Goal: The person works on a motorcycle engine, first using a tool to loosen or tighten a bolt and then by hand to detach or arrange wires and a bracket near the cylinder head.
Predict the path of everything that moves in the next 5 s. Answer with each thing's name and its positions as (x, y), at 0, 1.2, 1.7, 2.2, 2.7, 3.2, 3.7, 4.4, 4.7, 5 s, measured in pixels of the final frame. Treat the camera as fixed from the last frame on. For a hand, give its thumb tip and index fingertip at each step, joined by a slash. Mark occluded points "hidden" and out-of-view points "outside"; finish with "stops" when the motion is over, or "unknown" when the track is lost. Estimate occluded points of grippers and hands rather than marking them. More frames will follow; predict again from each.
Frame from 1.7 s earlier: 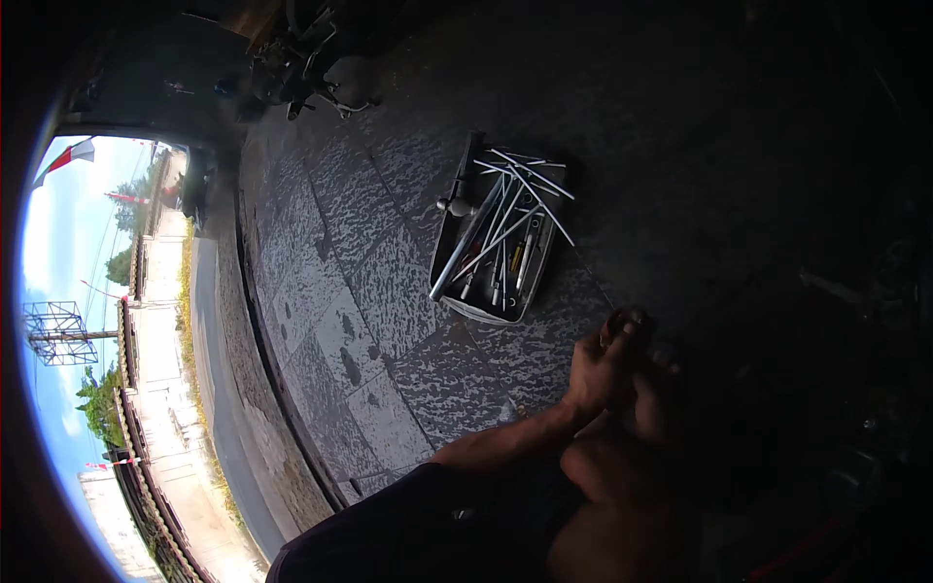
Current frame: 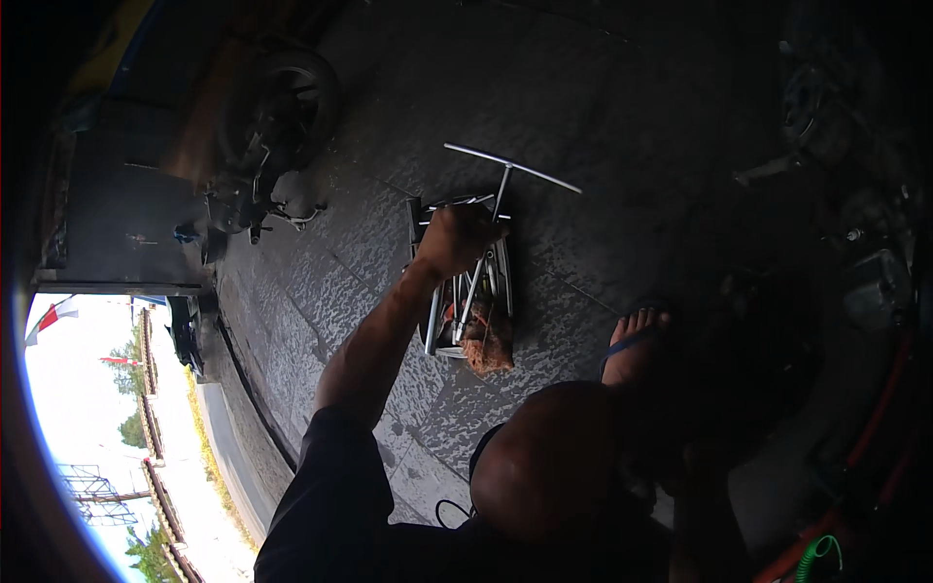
T-handle socket wrench: (487, 240) (838, 464) (849, 464) (844, 467) (844, 474) (846, 472) (852, 466) (836, 479) (843, 471) (834, 502)
left hand: (499, 235)/(488, 235) (821, 495)/(829, 465) (798, 559)/(800, 534) (806, 543)/(810, 511) (818, 535)/(822, 505) (802, 548)/(807, 521) (832, 497)/(825, 491) (833, 471)/(830, 461) (834, 474)/(839, 467) unknown
right hand: (651, 341)/(658, 317) (775, 556)/(786, 547) outside outside/(652, 576) (676, 577)/(682, 564) outside/(749, 577) unknown

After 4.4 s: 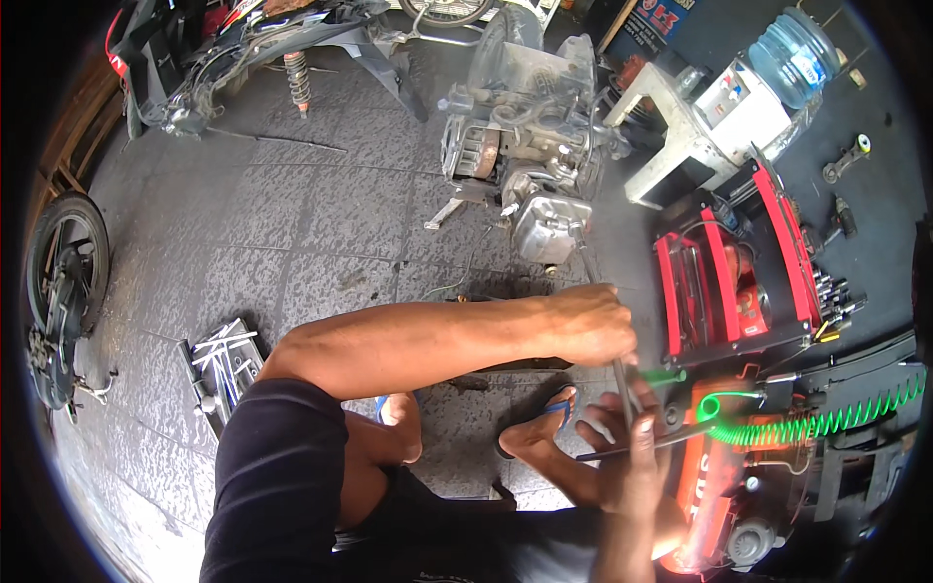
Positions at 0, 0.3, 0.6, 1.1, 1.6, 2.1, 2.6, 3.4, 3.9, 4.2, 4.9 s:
T-handle socket wrench: (615, 357) (614, 347) (608, 363) (605, 339) (566, 359) (578, 362) stops
left hand: (615, 357)/(607, 355) (611, 357)/(613, 350) (744, 485)/(750, 431) (743, 457)/(714, 437) (598, 395)/(560, 382) (591, 446)/(587, 428) (600, 435)/(576, 424) (590, 418)/(579, 416) (605, 437)/(589, 434) (601, 430)/(585, 428) (590, 419)/(573, 417)
right hand: (641, 419)/(655, 377) (626, 414)/(637, 380) (615, 416)/(614, 397) (609, 419)/(591, 406) (571, 437)/(580, 422) (627, 458)/(568, 465) (552, 500)/(545, 485) (587, 462)/(575, 461) (575, 495)/(575, 466) (553, 490)/(551, 473) (599, 473)/(620, 431)

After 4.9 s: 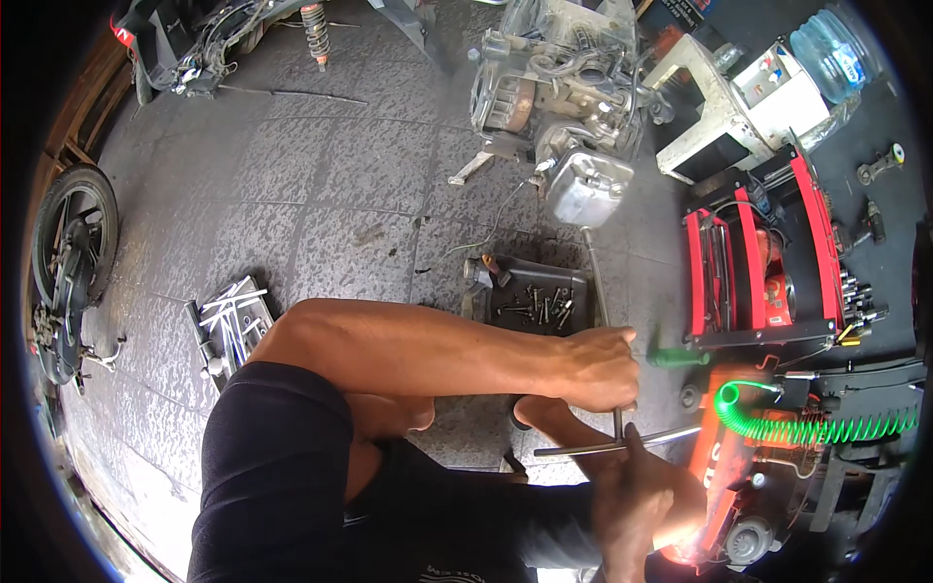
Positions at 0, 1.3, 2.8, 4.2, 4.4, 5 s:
orange-brown rag: hidden hidden hidden (423, 387) (383, 356) (587, 279)
left hand: (616, 399)/(598, 395) (619, 361)/(597, 346) (688, 523)/(712, 468) (309, 375)/(309, 374) (346, 347)/(362, 348) (347, 326)/(365, 332)
right hand: (622, 459)/(649, 415) (601, 421)/(655, 375) (624, 420)/(598, 412) (421, 381)/(418, 359) (386, 364)/(382, 340) (587, 258)/(596, 255)

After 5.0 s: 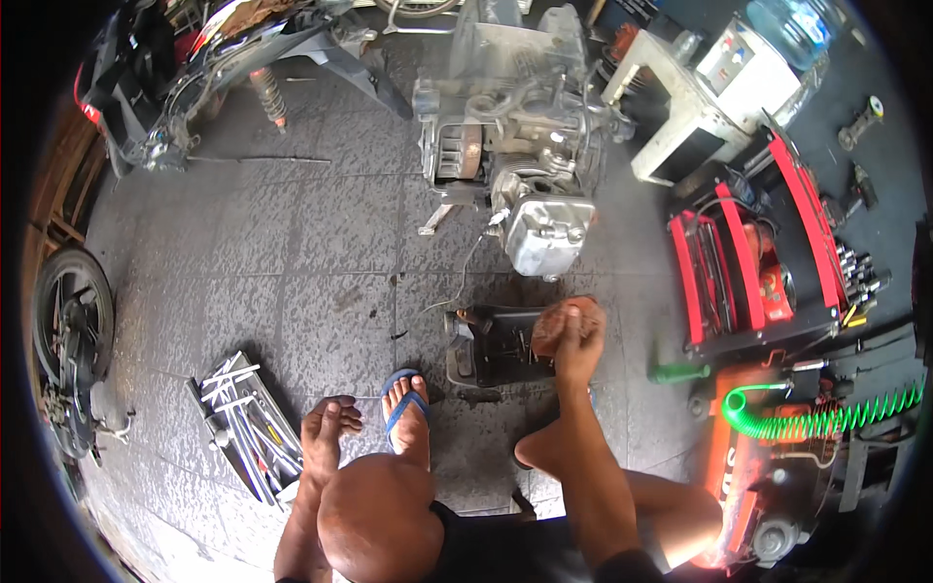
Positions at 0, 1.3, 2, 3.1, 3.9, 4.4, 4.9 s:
orange-brown rag: (561, 326) (406, 398) (266, 452) stops
thin sensor wire with connector: (465, 273) (465, 273) (465, 273) (462, 296) (482, 294) (433, 291) (461, 297)
left hand: (333, 400)/(352, 402) (394, 390)/(404, 386) (455, 375)/(439, 366) (421, 333)/(415, 338) (422, 346)/(414, 350) (416, 353)/(413, 358) (408, 360)/(408, 361)
right hand: (562, 300)/(572, 293) (418, 415)/(411, 398) (494, 339)/(498, 330) (511, 257)/(514, 240) (491, 301)/(496, 291) (451, 222)/(456, 202) (477, 241)/(484, 223)

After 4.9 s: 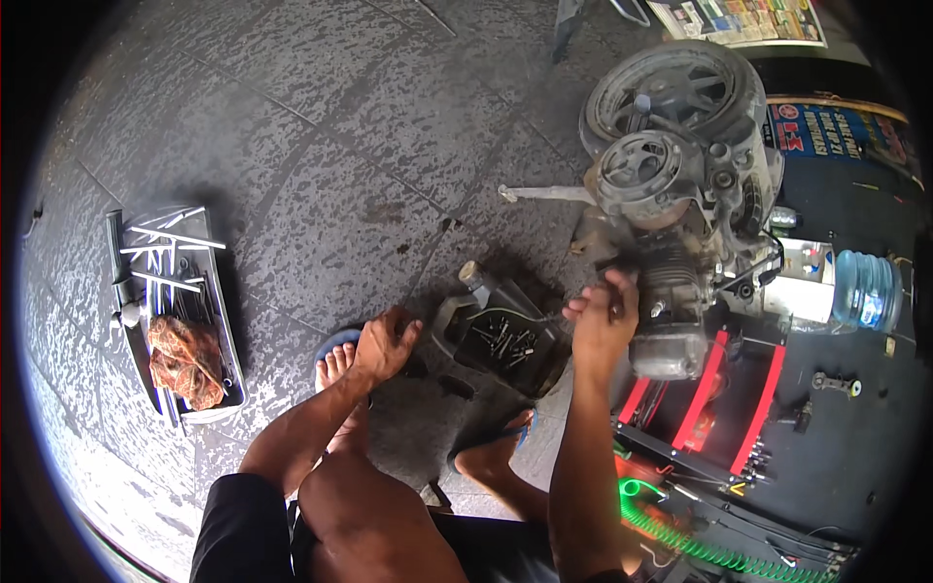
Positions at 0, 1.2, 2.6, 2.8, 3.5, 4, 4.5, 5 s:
orange-brown rag: (187, 360) (187, 360) (187, 360) (187, 360) (187, 360) (187, 360) (169, 351) (433, 358)
thin sensor wire with connector: (536, 318) hidden (569, 310) (579, 338) (563, 336) stops
left hand: (416, 324)/(408, 319) (421, 330)/(411, 323) (405, 340)/(396, 335) (373, 372)/(360, 358) (364, 374)/(357, 373) (369, 475)/(378, 449) (201, 345)/(171, 332) (351, 353)/(339, 316)
right hand: (599, 288)/(609, 270) (601, 287)/(604, 278) (558, 322)/(562, 313) (498, 366)/(508, 358) (595, 431)/(603, 432) (511, 453)/(506, 454) (582, 420)/(579, 417) (622, 476)/(634, 426)

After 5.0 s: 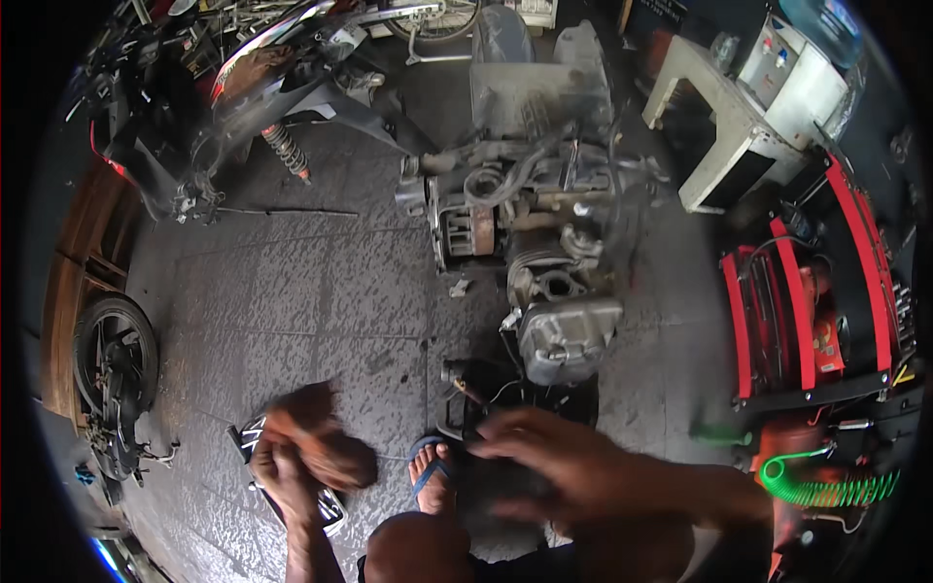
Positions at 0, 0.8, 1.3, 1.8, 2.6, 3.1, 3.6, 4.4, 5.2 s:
orange-brown rag: (321, 434) (627, 288) (431, 411) hidden hidden hidden hidden hidden hidden
small metal bracket: hidden hidden hidden hidden (608, 291) (603, 283) (584, 285) (595, 268) (614, 276)
black cable with white connector: (612, 197) (612, 197) (612, 197) (612, 197) (612, 197) (612, 197) (578, 133) (628, 142) (714, 194)
left hand: (278, 437)/(293, 429) (433, 438)/(442, 428) (349, 453)/(408, 401) (282, 467)/(267, 468) (533, 323)/(534, 307) (564, 234)/(574, 217) (573, 219)/(573, 184) (610, 193)/(598, 192) (656, 240)/(658, 221)
right hand: (502, 505)/(485, 450) (630, 274)/(634, 256) (447, 404)/(444, 376) (581, 462)/(577, 446) (608, 297)/(619, 278) (610, 284)/(610, 262) (588, 284)/(596, 269) (606, 261)/(614, 250) (608, 266)/(620, 245)

